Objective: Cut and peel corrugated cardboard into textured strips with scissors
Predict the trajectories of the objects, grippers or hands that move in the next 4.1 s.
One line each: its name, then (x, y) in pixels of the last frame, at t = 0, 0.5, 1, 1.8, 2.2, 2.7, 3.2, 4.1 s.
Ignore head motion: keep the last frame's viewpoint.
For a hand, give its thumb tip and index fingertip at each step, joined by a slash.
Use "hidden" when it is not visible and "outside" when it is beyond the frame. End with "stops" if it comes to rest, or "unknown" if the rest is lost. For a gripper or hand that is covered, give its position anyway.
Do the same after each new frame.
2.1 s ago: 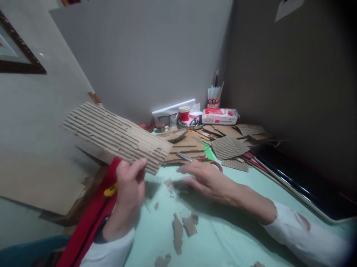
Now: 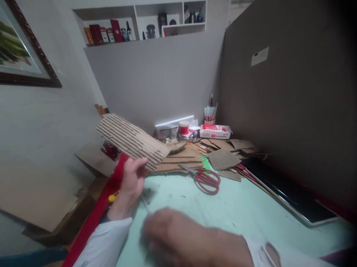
long corrugated cardboard strip: (133, 142) (137, 144) (153, 150) (149, 153) (140, 152) (132, 149) (132, 150) (144, 159)
red-handled scissors: (200, 177) (200, 177) (200, 177) (200, 170) (194, 174) stops
left hand: (141, 148)/(143, 148) (151, 156)/(149, 155) (165, 167)/(160, 167) (156, 162)/(155, 161) (155, 161)/(154, 159) (155, 163)/(158, 160) (157, 163)/(159, 163) (169, 168)/(173, 170)
right hand: (145, 246)/(141, 234) (217, 254)/(195, 227) (227, 199)/(220, 196) (202, 172)/(200, 168) (200, 178)/(190, 164) (201, 180)/(191, 166) (203, 179)/(192, 167) (199, 180)/(188, 168)

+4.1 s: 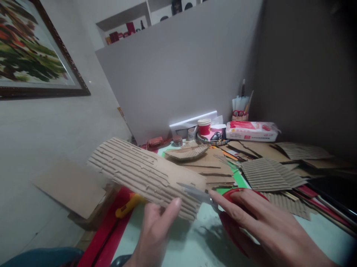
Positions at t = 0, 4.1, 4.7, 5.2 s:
long corrugated cardboard strip: (148, 177) (148, 185) (150, 181) (151, 179)
red-handled scissors: (220, 204) (227, 215) (227, 212) (232, 215)
left hand: (182, 194)/(188, 193) (184, 203)/(191, 236) (185, 204)/(192, 240) (188, 207)/(193, 245)
right hand: (231, 214)/(211, 194) (235, 218)/(213, 199) (226, 231)/(214, 212) (242, 215)/(224, 203)

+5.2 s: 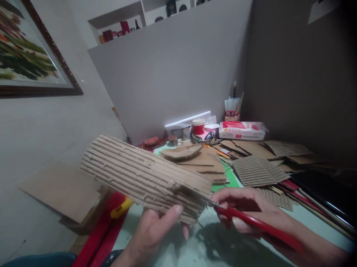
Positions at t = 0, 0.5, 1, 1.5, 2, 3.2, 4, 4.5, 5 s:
long corrugated cardboard strip: (146, 178) (142, 183) (138, 189) (141, 191) (147, 185) (171, 198) (184, 199) (169, 185) (175, 195)
red-handled scissors: (222, 209) (223, 204) (214, 207) (214, 216) (221, 197) hidden (244, 221) stops
right hand: (231, 209)/(216, 198) (227, 211)/(213, 194) (225, 213)/(208, 200) (226, 218)/(202, 200) (224, 199)/(216, 196) (229, 220)/(230, 236) (226, 186)/(238, 206) (259, 207)/(278, 221) (248, 222)/(235, 214)

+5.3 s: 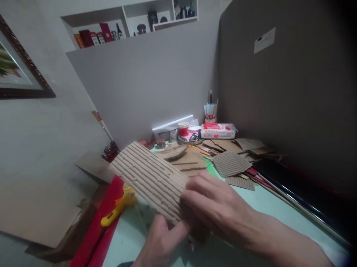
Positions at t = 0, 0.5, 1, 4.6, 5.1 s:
long corrugated cardboard strip: (161, 188) (165, 190) (158, 187) (131, 188) (129, 182)
red-handled scissors: (218, 198) (218, 198) hidden (207, 192) (210, 188)
left hand: (195, 216)/(193, 212) (197, 217)/(194, 226) (199, 219)/(191, 223) (169, 197)/(173, 197) (161, 187)/(160, 178)
right hand: (190, 201)/(190, 211) (202, 181)/(199, 187) (193, 201)/(191, 214) (216, 201)/(198, 185) (219, 196)/(202, 178)

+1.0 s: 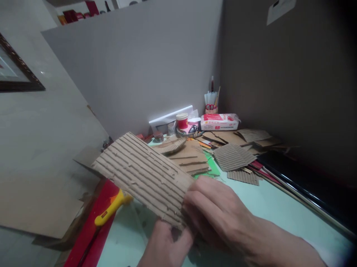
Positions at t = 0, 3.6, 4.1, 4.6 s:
long corrugated cardboard strip: (153, 185) (122, 187) (121, 181) hidden
left hand: (198, 219)/(189, 224) (165, 196)/(171, 195) (157, 186)/(156, 174) unknown
right hand: (192, 202)/(189, 216) (217, 200)/(197, 183) (221, 194)/(202, 176) (218, 200)/(199, 183)

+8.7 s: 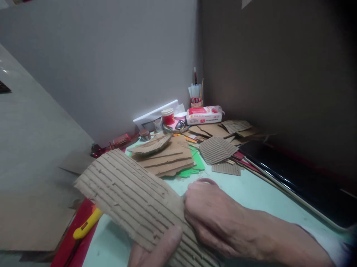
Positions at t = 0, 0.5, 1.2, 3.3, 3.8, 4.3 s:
long corrugated cardboard strip: hidden (151, 207) (115, 191) (108, 190) (116, 198) (111, 201)
red-handled scissors: (204, 181) (204, 181) (195, 201) (186, 193) (188, 197) (188, 199)
right hand: (191, 220)/(207, 235) (197, 178)/(215, 194) (199, 210)/(205, 215) (198, 205)/(174, 185) (196, 203)/(174, 186) (194, 202)/(174, 189)

